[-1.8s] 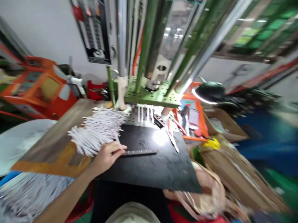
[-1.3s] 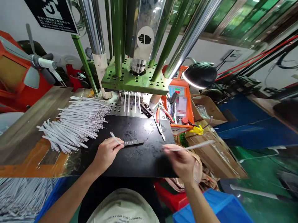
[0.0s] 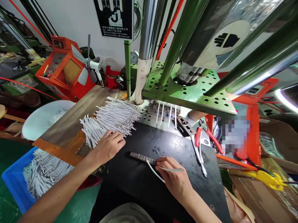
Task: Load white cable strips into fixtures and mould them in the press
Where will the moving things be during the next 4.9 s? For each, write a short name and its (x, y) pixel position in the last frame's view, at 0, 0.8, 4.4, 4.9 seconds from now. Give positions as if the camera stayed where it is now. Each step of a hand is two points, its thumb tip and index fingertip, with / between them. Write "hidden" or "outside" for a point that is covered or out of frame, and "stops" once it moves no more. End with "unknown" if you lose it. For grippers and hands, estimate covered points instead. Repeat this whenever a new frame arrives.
metal fixture bar: (145, 159) (150, 161) hidden (140, 150)
white cable strip: (156, 172) (156, 172) hidden (128, 160)
white cable strip: (170, 169) (168, 171) hidden (141, 155)
white cable strip: hidden (129, 151) hidden (118, 155)
white cable strip: hidden (156, 136) hidden (150, 164)
left hand: (119, 141)/(121, 143) (136, 153)/(139, 152) unknown
right hand: (162, 164)/(159, 169) (168, 153)/(165, 155) unknown

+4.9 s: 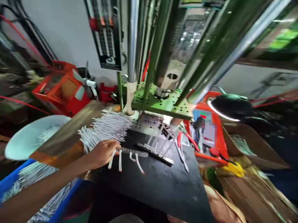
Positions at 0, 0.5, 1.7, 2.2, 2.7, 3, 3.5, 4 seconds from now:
metal fixture bar: (130, 152) (127, 121) hidden hidden hidden hidden hidden hidden
metal fixture bar: (155, 154) (157, 155) (147, 169) stops
white cable strip: (120, 162) hidden (149, 124) stops
white cable strip: (132, 157) hidden (155, 125) stops
white cable strip: (112, 159) hidden (145, 123) stops
white cable strip: (139, 164) hidden (159, 127) stops
white cable strip: (149, 140) (148, 140) (141, 168) stops
white cable strip: (155, 142) (154, 142) (148, 172) stops
white cable strip: (163, 146) (163, 144) (160, 177) stops
white cable strip: (168, 149) (169, 146) (171, 176) stops
white plastic moulding runner: (154, 150) (154, 152) (148, 168) stops
left hand: (113, 149)/(116, 150) (119, 121)/(119, 120) unknown

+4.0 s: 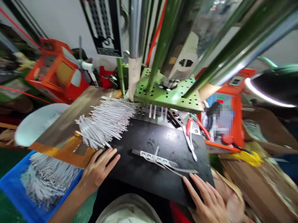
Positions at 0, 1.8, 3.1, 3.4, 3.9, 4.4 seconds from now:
metal fixture bar: (154, 159) hidden (144, 160) (144, 160) (148, 160) (148, 160)
white cable strip: hidden hidden hidden (137, 135) (162, 180) (161, 184)
white cable strip: hidden hidden hidden hidden (135, 159) (136, 171)
right hand: (192, 196)/(185, 177) (202, 182)/(196, 172) (124, 125)/(123, 124) (150, 143)/(147, 146) (155, 165)/(150, 163) (155, 165)/(150, 164)

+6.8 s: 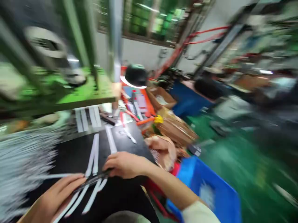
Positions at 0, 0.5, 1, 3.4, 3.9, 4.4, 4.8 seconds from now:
metal fixture bar: hidden hidden (89, 114) (100, 191) stops
white cable strip: (85, 120) (85, 120) (89, 130) (91, 215) stops
white cable strip: (92, 117) (92, 117) (100, 128) hidden hidden (111, 200) (111, 200)
white cable strip: (79, 121) (79, 121) (81, 132) hidden hidden outside outside
white cable strip: (97, 116) (97, 116) (107, 126) hidden hidden (119, 191) (119, 191)
white cable strip: (92, 198) (91, 120) stops
white cable strip: (77, 201) (80, 124) stops
white cable strip: (66, 208) (76, 124) stops
white cable strip: (102, 185) (96, 119) stops
white plastic moulding runner: hidden hidden (89, 112) (100, 189) stops

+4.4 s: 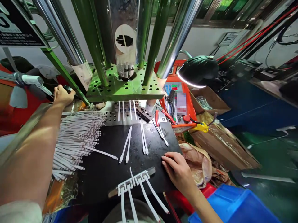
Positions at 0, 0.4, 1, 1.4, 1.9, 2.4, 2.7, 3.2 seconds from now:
white cable strip: (132, 204) (132, 204) (132, 204) (132, 204) (132, 204) (133, 203) (134, 205) (133, 196)
white cable strip: (149, 201) (149, 201) (149, 201) (149, 201) (148, 203) (149, 205) (148, 208) (148, 196)
white cable strip: (157, 196) (157, 196) (157, 196) (157, 196) (156, 196) (157, 204) (156, 206) (158, 207)
white plastic moulding runner: (133, 180) (133, 180) (133, 180) (133, 180) (133, 178) (178, 152) hidden hidden
right hand: (165, 163)/(162, 159) (167, 183)/(160, 169) (176, 181)/(159, 168) (171, 182)/(159, 168) (144, 173)/(141, 179) (184, 145)/(182, 142) (216, 168)/(218, 162) (148, 190)/(141, 187)

